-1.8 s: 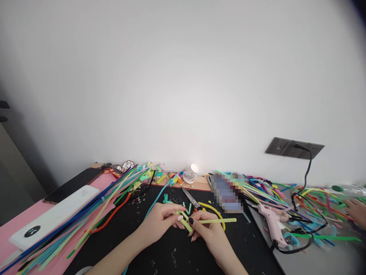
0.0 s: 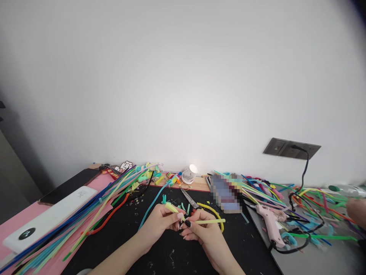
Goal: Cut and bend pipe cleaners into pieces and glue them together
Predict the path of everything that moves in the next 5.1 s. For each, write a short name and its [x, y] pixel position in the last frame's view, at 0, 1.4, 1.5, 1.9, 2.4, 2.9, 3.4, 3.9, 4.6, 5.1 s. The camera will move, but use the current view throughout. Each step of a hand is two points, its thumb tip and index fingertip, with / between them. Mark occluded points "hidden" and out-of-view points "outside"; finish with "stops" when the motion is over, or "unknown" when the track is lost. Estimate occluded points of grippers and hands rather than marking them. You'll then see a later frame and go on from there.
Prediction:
light green pipe cleaner: [186, 220] [185, 206] [183, 207] [183, 210] [181, 213] [183, 226] [184, 232] [186, 223] [186, 235] [190, 216]
left hand: [183, 214]/[185, 215] [176, 200]/[178, 210] [178, 203]/[179, 212] [178, 203]/[178, 214] [180, 207]/[180, 216] [186, 227]/[180, 236] [185, 256]/[178, 264] [186, 230]/[181, 242] [186, 249]/[175, 255] [183, 221]/[181, 224]
right hand: [188, 219]/[191, 222] [198, 210]/[196, 220] [195, 211]/[194, 223] [192, 214]/[188, 223] [189, 216]/[187, 226] [192, 215]/[194, 232] [183, 229]/[190, 246] [188, 219]/[191, 229] [186, 223]/[189, 228] [198, 209]/[201, 215]

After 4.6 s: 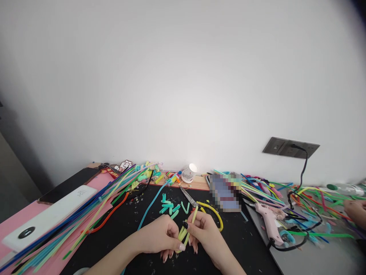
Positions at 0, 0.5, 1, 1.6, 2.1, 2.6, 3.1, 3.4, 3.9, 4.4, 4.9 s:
light green pipe cleaner: [185, 233] [189, 215] [188, 218] [188, 220] [184, 223] [180, 233] [180, 236] [181, 222] [183, 219] stops
left hand: [185, 247]/[174, 253] [182, 220]/[181, 223] [180, 221]/[180, 226] [181, 220]/[183, 212] [184, 227]/[185, 228] [186, 229]/[185, 232] [187, 231]/[181, 237] [182, 212]/[177, 220] [181, 211]/[182, 208] [180, 211]/[178, 211] [182, 211]/[179, 215]
right hand: [185, 221]/[189, 226] [198, 208]/[200, 213] [194, 211]/[198, 217] [191, 217]/[194, 224] [195, 210]/[196, 214] [195, 210]/[196, 219] [193, 213]/[192, 222] [191, 214]/[191, 224] [187, 219]/[180, 221] [186, 221]/[180, 210] [189, 219]/[183, 209]

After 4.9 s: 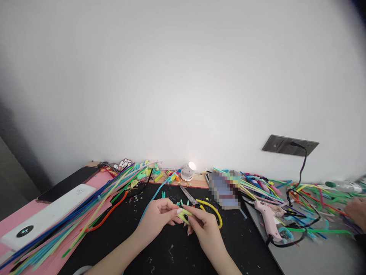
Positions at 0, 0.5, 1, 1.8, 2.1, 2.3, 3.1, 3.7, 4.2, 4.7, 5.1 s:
light green pipe cleaner: [183, 215] [185, 216] [185, 221] [183, 213] [180, 214] [179, 209] [182, 204] [174, 199] [171, 191] [167, 187] [168, 188]
scissors with red and yellow handles: [196, 204] [196, 204] [196, 204] [196, 204] [196, 204] [196, 204] [196, 204] [197, 205] [207, 205] [191, 217] [189, 221]
left hand: [181, 209]/[178, 213] [180, 212]/[184, 212] [181, 218]/[183, 221] [180, 209]/[180, 201] [182, 209]/[184, 214] [179, 202]/[179, 211] [177, 200]/[178, 202] [173, 198]/[177, 195] [168, 193]/[170, 192] [165, 191]/[167, 195] [165, 191]/[167, 197]
right hand: [189, 216]/[182, 206] [190, 212]/[184, 210] [189, 211]/[187, 214] [187, 215]/[185, 216] [185, 216]/[187, 222] [189, 212]/[192, 220] [195, 207]/[197, 213] [206, 220]/[204, 208] [198, 209]/[205, 216] [203, 216]/[188, 235] [201, 218]/[192, 249]

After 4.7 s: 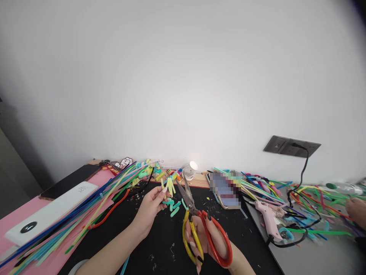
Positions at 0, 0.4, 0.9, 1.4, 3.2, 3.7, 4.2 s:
light green pipe cleaner: [169, 186] [170, 187] [174, 190] [177, 198] [170, 187] stops
left hand: [168, 190]/[170, 194] [168, 190]/[169, 196] [172, 193]/[174, 200] [177, 197]/[180, 205] [171, 193]/[171, 192] [169, 192]/[170, 193] [170, 192]/[170, 195]
right hand: [206, 215]/[191, 234] [203, 218]/[195, 248] [202, 217]/[196, 248] [202, 216]/[190, 237] [200, 213]/[183, 235] unknown

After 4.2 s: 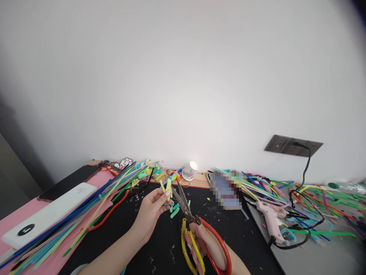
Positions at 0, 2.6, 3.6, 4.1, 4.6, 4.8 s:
light green pipe cleaner: [168, 188] [172, 194] [183, 218] [180, 216] [185, 215] [185, 215]
left hand: [169, 193]/[169, 197] [174, 199]/[170, 202] [182, 218]/[186, 225] [176, 208]/[182, 210] [136, 179]/[140, 171] [123, 181]/[125, 172]

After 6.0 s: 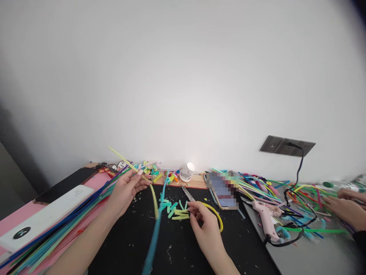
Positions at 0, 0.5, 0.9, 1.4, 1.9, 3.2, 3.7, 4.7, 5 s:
light green pipe cleaner: [181, 215] [180, 216] [182, 211] [179, 216] [180, 218] [179, 216] [179, 218] [194, 205] [193, 205]
light green pipe cleaner: [143, 176] [157, 202] [166, 218] [171, 220] [173, 220] [172, 219] [172, 221] [175, 233] [177, 237]
long turquoise pipe cleaner: [159, 216] [180, 191] stops
left hand: [143, 174]/[144, 175] [154, 181]/[154, 185] [173, 203]/[174, 196] [178, 208]/[174, 215] [179, 211]/[178, 217] [180, 215]/[177, 222] [180, 216]/[176, 224] [182, 233]/[167, 241] [181, 240]/[165, 246]
right hand: [195, 214]/[189, 206] [191, 221]/[184, 222] [189, 213]/[187, 212] [183, 218]/[183, 215] [179, 221]/[187, 223] [183, 220]/[185, 222] [184, 223]/[183, 227] [195, 205]/[196, 207] [193, 206]/[192, 209]

